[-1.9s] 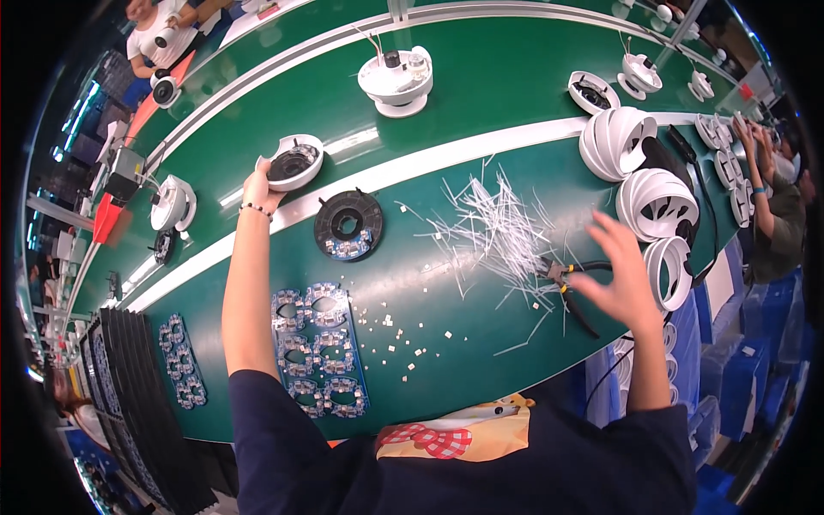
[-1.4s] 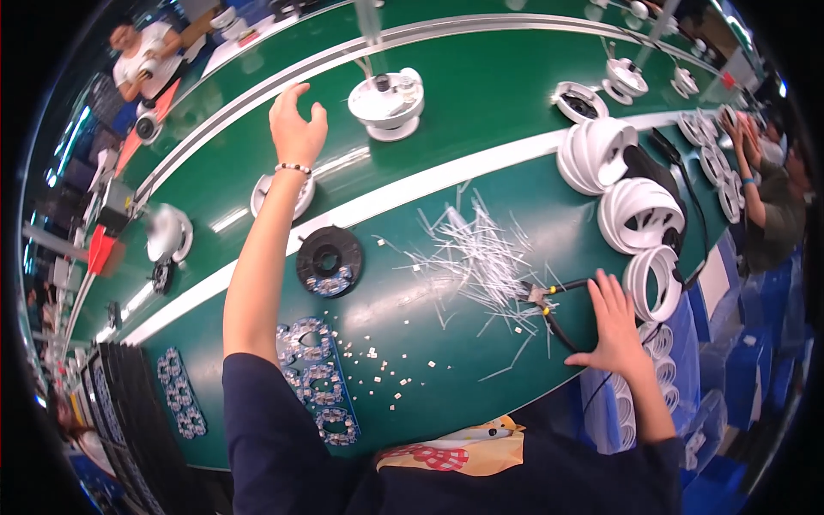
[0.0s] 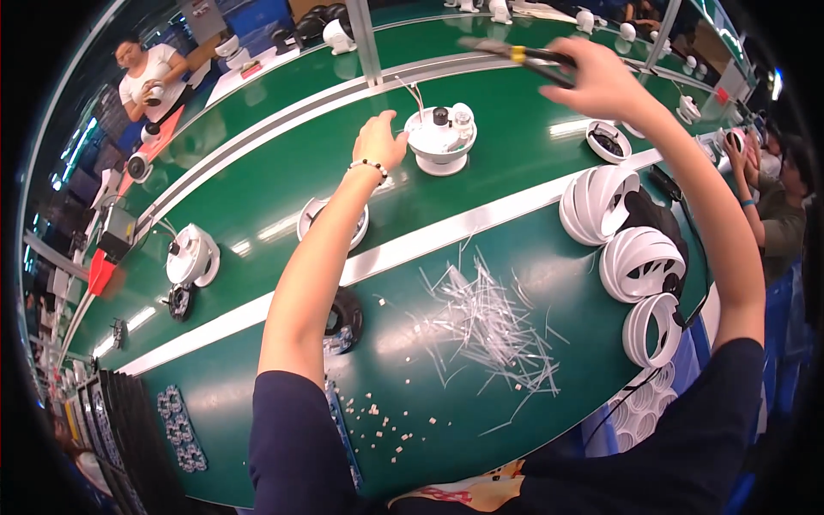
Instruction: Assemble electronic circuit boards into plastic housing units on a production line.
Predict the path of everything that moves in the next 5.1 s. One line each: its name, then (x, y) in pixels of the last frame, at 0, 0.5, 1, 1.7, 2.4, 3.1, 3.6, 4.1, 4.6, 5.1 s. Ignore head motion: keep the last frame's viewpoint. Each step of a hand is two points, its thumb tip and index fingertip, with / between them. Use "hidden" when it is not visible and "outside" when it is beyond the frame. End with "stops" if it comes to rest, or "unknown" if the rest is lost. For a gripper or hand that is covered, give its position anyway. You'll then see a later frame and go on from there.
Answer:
black and yellow cutting pliers: (528, 57) (449, 96) (462, 96) (517, 95) (416, 195) (261, 166) (272, 166) (290, 159) (477, 220) (522, 338)
black disc with blue circuit board: (182, 300) (182, 300) (182, 300) (182, 300) (182, 300) (182, 300) (182, 300) (182, 300) (182, 300) (263, 241)
left hand: (405, 134)/(394, 116) (411, 130)/(404, 131) (430, 109)/(425, 109) (353, 237)/(369, 184) (212, 234)/(208, 228) (226, 194)/(226, 195) (235, 185)/(236, 185) (253, 177)/(255, 177) (284, 207)/(282, 190) (245, 228)/(248, 216)
right hand: (551, 89)/(552, 57) (482, 87)/(459, 73) (496, 91)/(475, 73) (548, 102)/(535, 66) (432, 228)/(433, 174) (283, 153)/(263, 143) (296, 145)/(274, 137) (315, 148)/(300, 134) (496, 257)/(505, 211) (509, 361)/(542, 333)

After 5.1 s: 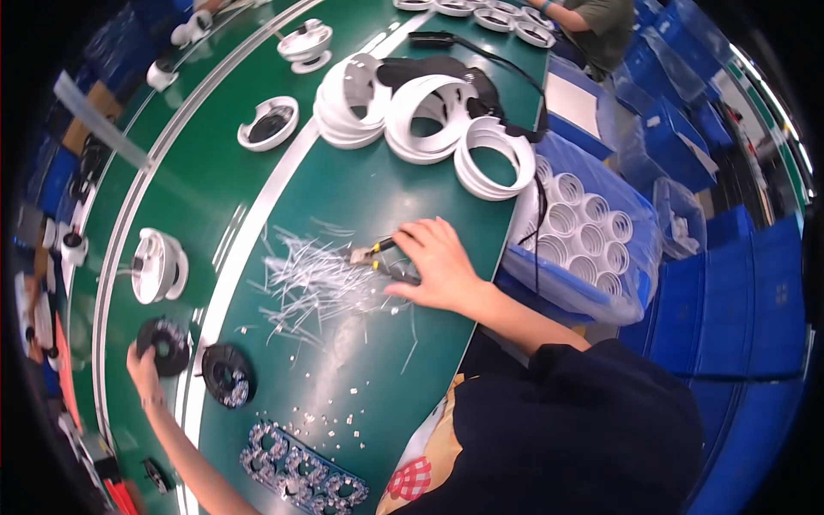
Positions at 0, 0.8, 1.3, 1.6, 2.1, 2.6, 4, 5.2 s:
black disc with blue circuit board: (163, 346) (178, 388) (164, 344) (163, 327) (165, 384) (179, 420) (163, 433) (194, 404)
white plastic housing ring: (494, 154) (374, 223) (354, 236) (358, 232) (211, 307) (210, 350) (182, 361) (207, 364)
left hand: (149, 347)/(145, 337) (170, 406)/(162, 384) (174, 355)/(155, 330) (180, 333)/(160, 309) (240, 385)/(208, 303) (145, 339)/(221, 297) (157, 389)/(170, 327) (157, 378)/(178, 316)
right hand: (391, 285)/(399, 239) (389, 271)/(395, 260) (370, 287)/(354, 190) (358, 276)/(355, 185) (240, 364)/(207, 234) (274, 385)/(167, 294) (225, 407)/(156, 292) (255, 396)/(152, 333)

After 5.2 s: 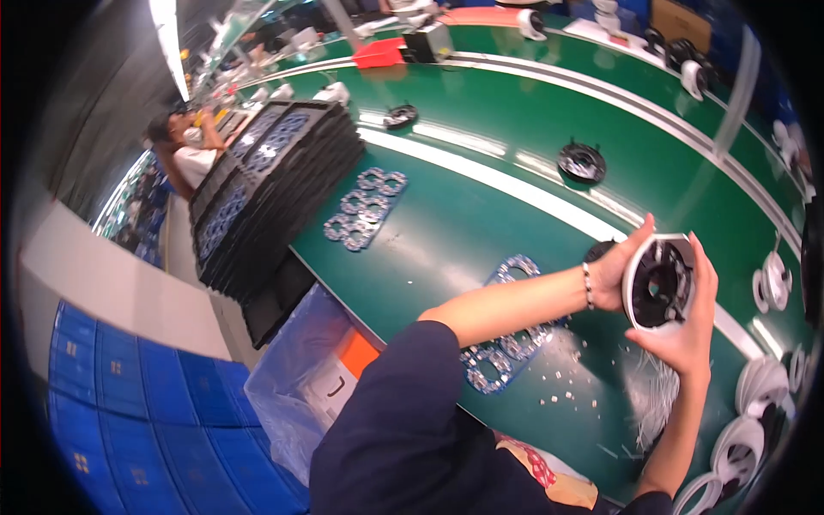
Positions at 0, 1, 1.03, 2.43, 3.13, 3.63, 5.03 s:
black disc with blue circuit board: (662, 283) (683, 229) (682, 227) (777, 327) stops
white plastic housing ring: (661, 282) (686, 231) (684, 228) (777, 327) stops
black disc with blue circuit board: (582, 162) (582, 162) (582, 162) (665, 201) (715, 308) (683, 303) (676, 259)
white plastic housing ring: (697, 496) (706, 490) (706, 485) (672, 432) (713, 308) (681, 306) (677, 258)
left hand: (643, 210)/(687, 250) (675, 197)/(681, 210) (671, 192)/(677, 207) (643, 203)/(646, 174) (685, 340)/(717, 274) (675, 243)/(696, 271) (676, 222)/(686, 232)
right hand: (629, 325)/(698, 238) (715, 439)/(718, 455) (715, 450)/(710, 472) (646, 442)/(697, 422) (687, 318)/(750, 308) (649, 330)/(729, 289) (682, 373)/(740, 360)

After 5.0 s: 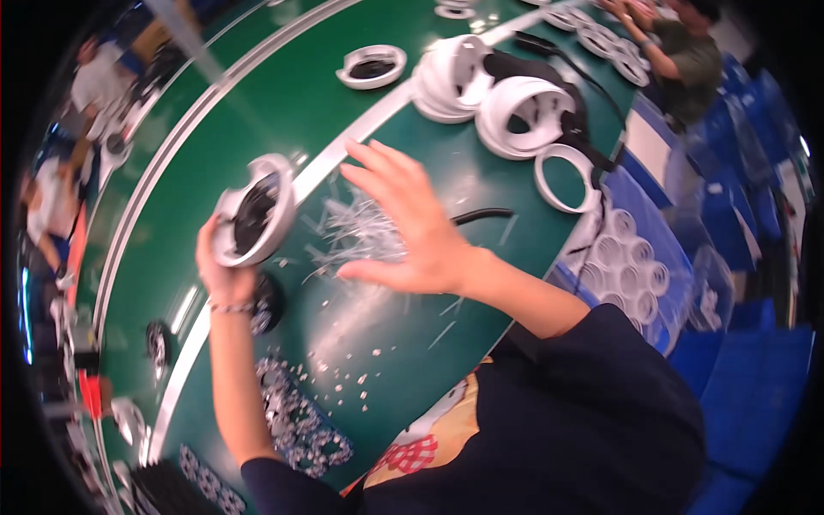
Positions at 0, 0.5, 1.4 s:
black disc with blue circuit board: (255, 215) (233, 196) (233, 196)
white plastic housing ring: (255, 211) (233, 196) (233, 196)
black disc with blue circuit board: (264, 303) (264, 303) (256, 268)
white plastic housing ring: (566, 178) (562, 169) (480, 221)
left hand: (211, 216)/(232, 195) (198, 212)/(196, 215) (243, 295)/(225, 270)
right hand: (345, 267)/(349, 167) (549, 186)/(558, 184) (485, 266)/(488, 170)

